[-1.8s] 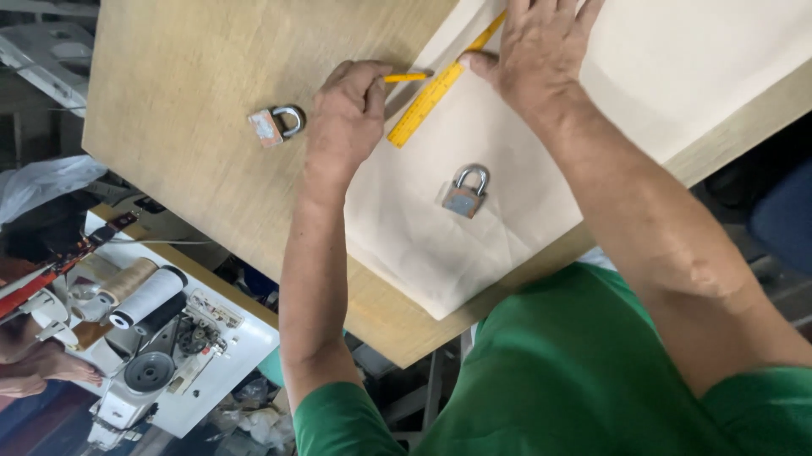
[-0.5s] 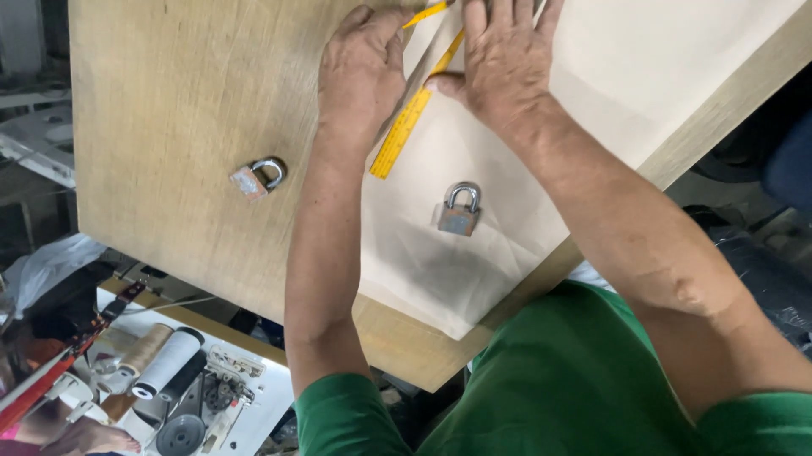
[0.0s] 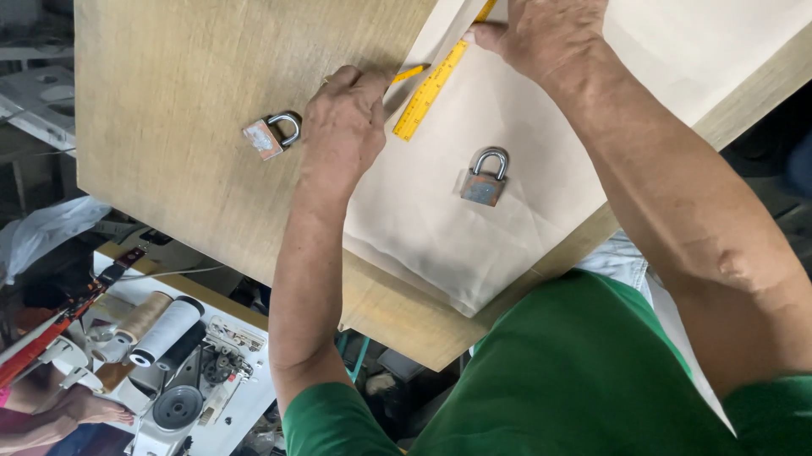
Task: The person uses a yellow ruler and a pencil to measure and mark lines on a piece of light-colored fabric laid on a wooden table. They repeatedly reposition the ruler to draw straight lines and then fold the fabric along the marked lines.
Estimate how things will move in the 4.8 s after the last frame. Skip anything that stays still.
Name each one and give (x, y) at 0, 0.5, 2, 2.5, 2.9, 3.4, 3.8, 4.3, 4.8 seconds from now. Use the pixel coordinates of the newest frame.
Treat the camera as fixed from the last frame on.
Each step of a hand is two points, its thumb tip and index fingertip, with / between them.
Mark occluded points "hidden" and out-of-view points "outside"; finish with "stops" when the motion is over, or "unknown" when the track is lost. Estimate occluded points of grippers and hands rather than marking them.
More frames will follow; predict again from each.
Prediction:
yellow ruler: (435, 86) hidden (396, 142) (404, 131) (411, 122) (419, 110) (421, 110) (411, 122) (405, 141)
yellow pencil: (407, 75) (396, 76) (384, 103) (361, 142) (358, 124) (405, 110) (399, 118) (385, 111) (406, 53)
light beige fabric: (533, 139) (524, 160) (464, 202) (445, 220) (455, 226) (455, 226) (455, 226) (455, 226) (470, 186)
left hand: (367, 102)/(385, 84) (365, 94)/(382, 78) (343, 121)/(367, 120) (316, 161)/(348, 139) (333, 143)/(341, 134) (381, 130)/(387, 120) (378, 143)/(385, 131) (359, 128)/(372, 111) (384, 68)/(399, 46)

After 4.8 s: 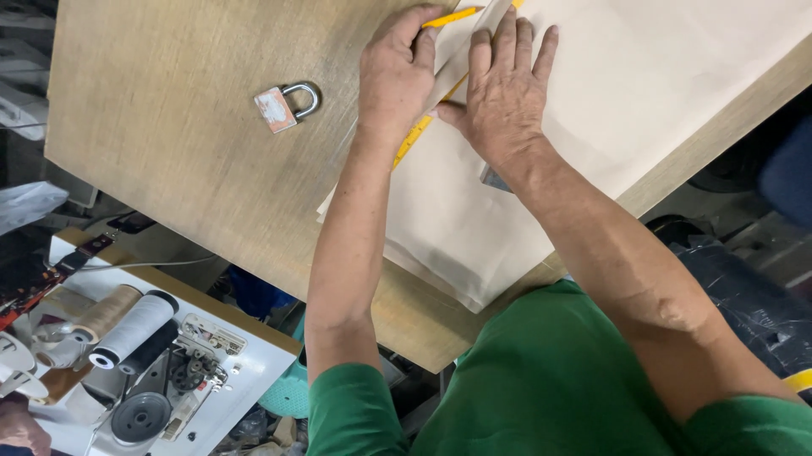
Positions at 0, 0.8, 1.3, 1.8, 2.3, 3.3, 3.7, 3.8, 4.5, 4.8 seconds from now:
yellow ruler: (428, 120) (413, 138) (403, 147) (392, 156) (386, 164) (398, 147) (400, 145) (400, 144) (387, 167) (385, 170)
yellow pencil: (449, 18) (401, 102) (376, 125) (371, 127) (372, 127) (374, 127) (374, 127) (375, 126) (362, 153) (358, 162)
light beige fabric: (558, 127) (531, 149) (509, 188) (486, 200) (470, 215) (508, 184) (510, 181) (511, 179) (499, 207) (503, 207)
left hand: (425, 32)/(442, 10) (357, 115)/(387, 100) (343, 139)/(365, 128) (340, 143)/(362, 135) (348, 143)/(358, 142) (355, 149)/(370, 132) (350, 146)/(368, 133) (348, 144)/(367, 133) (346, 174)/(349, 165) (339, 184)/(353, 161)
right hand: (436, 111)/(488, 35) (439, 111)/(481, 17) unknown

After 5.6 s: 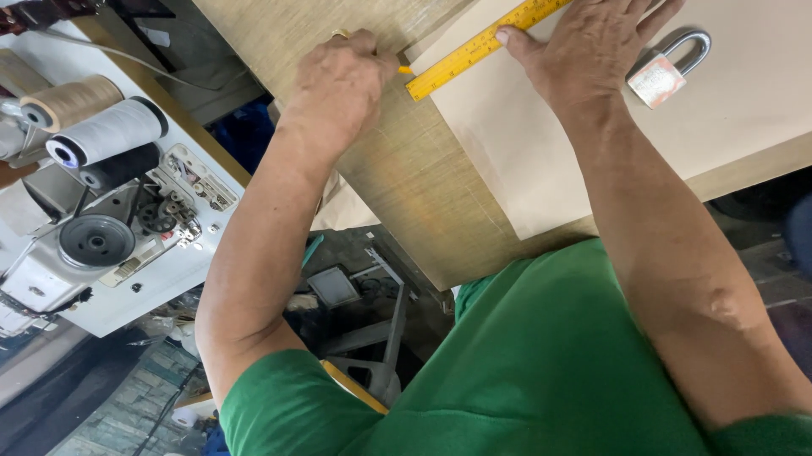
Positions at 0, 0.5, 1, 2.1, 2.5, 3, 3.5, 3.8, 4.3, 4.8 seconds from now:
yellow ruler: (488, 42) (538, 12) (553, 9) outside outside outside stops
yellow pencil: (403, 70) (387, 100) (427, 55) (567, 78) (571, 66) (554, 63) (405, 89) (405, 66) (494, 79) (396, 72)
light beige fabric: (647, 120) (647, 120) (647, 120) (647, 120) (647, 120) (647, 120) (647, 120) outside outside outside
left hand: (347, 80)/(389, 62) (362, 120)/(367, 94) (402, 84)/(405, 71) (546, 111)/(547, 93) (553, 98)/(550, 84) (534, 96)/(535, 81) (434, 132)/(423, 101) (440, 85)/(434, 81) (504, 106)/(502, 100) (455, 78)/(418, 67)
right hand: (499, 35)/outside (499, 35)/outside (500, 34)/outside outside (755, 25)/outside (692, 63)/(682, 43) outside (621, 45)/(620, 11) (529, 14)/(539, 36) (540, 26)/(555, 45)

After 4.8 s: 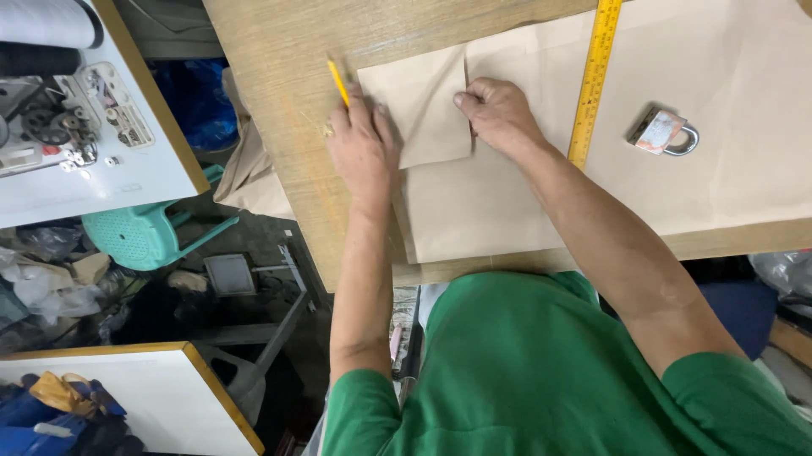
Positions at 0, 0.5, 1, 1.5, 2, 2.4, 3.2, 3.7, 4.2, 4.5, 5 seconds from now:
yellow ruler: (594, 76) (594, 76) (594, 76) (594, 76) (594, 76) (607, 84) (546, 73) (544, 70) stops
yellow pencil: (339, 82) (366, 94) (389, 96) (374, 101) (416, 73) (437, 63) (474, 51) (487, 43) (489, 38) (501, 33) outside
light beige fabric: (603, 133) (618, 142) (609, 146) (607, 147) (608, 149) (619, 158) (627, 145) (625, 147) (624, 147) (627, 145) (629, 136)
left hand: (386, 107)/(359, 87) (396, 115)/(389, 116) (411, 133)/(407, 124) (431, 134)/(403, 110) (411, 101)/(411, 80) (412, 80)/(424, 74) (470, 47)/(487, 54) (485, 33)/(498, 42) (486, 29)/(502, 35) (498, 23)/(508, 24) outside
right hand: (459, 95)/(465, 113) (463, 96)/(459, 105) (438, 96)/(456, 117) (445, 106)/(457, 119) (462, 108)/(456, 114) (583, 116)/(594, 62) (544, 133)/(544, 67) (541, 133)/(541, 66) stops

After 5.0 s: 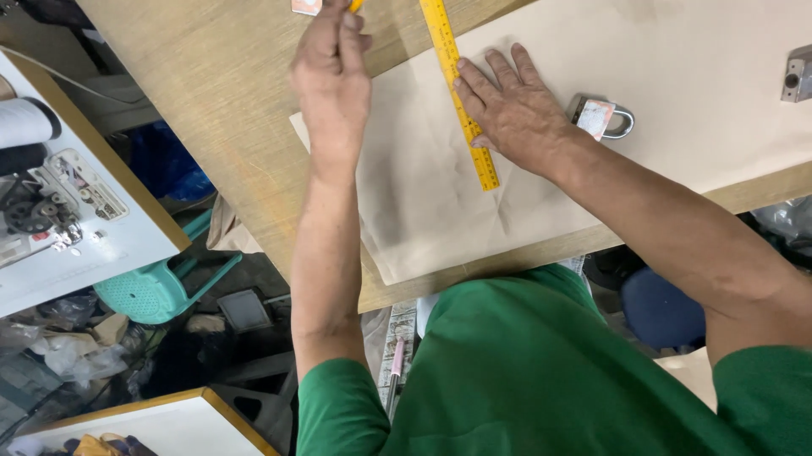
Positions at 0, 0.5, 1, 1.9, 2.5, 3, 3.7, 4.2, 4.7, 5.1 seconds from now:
yellow ruler: (458, 86) (446, 47) (428, 70) outside outside outside hidden hidden hidden hidden
yellow pencil: (355, 6) (434, 199) (449, 213) outside outside outside hidden hidden hidden hidden
light beige fabric: (577, 120) (577, 120) (577, 120) (577, 120) (577, 120) (577, 120) (621, 112) (613, 114) (610, 133) (635, 141)
left hand: (347, 25)/outside (427, 221)/(425, 203) (436, 233)/(437, 215) outside outside outside (633, 155)/(623, 120) (516, 189)/(506, 155) (420, 128)/(425, 111) (487, 212)/(491, 204)
right hand: (473, 142)/(457, 81) (468, 156)/(476, 126) (473, 152)/(474, 134) outside outside outside outside (604, 38)/outside (625, 58)/(599, 39) (665, 102)/(650, 109)

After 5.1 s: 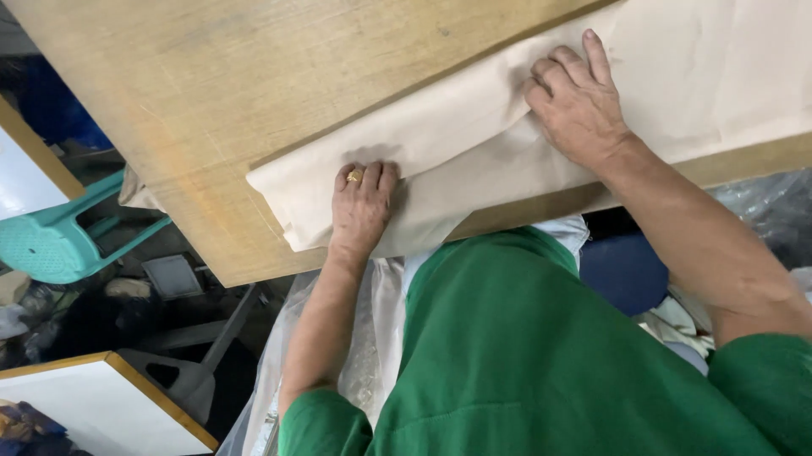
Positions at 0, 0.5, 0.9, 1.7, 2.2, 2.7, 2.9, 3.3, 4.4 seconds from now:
light beige fabric: (546, 127) (534, 140) (496, 142) (482, 145) (480, 145) (479, 142) (474, 137) (489, 118) (628, 97)
left hand: (384, 175)/(388, 167) (390, 179)/(391, 181) (398, 189)/(394, 188) (380, 231)/(366, 217) (351, 269)/(335, 266) (350, 254)/(354, 274) (300, 208)/(309, 232) (245, 161)/(270, 135) (479, 65)/(445, 40)
right hand: (545, 82)/(533, 87) (529, 154)/(528, 140) (443, 166)/(437, 165) (449, 166)/(445, 164) (523, 140)/(526, 137) (479, 122)/(483, 118) (463, 94)/(480, 104) (414, 44)/(416, 36) outside

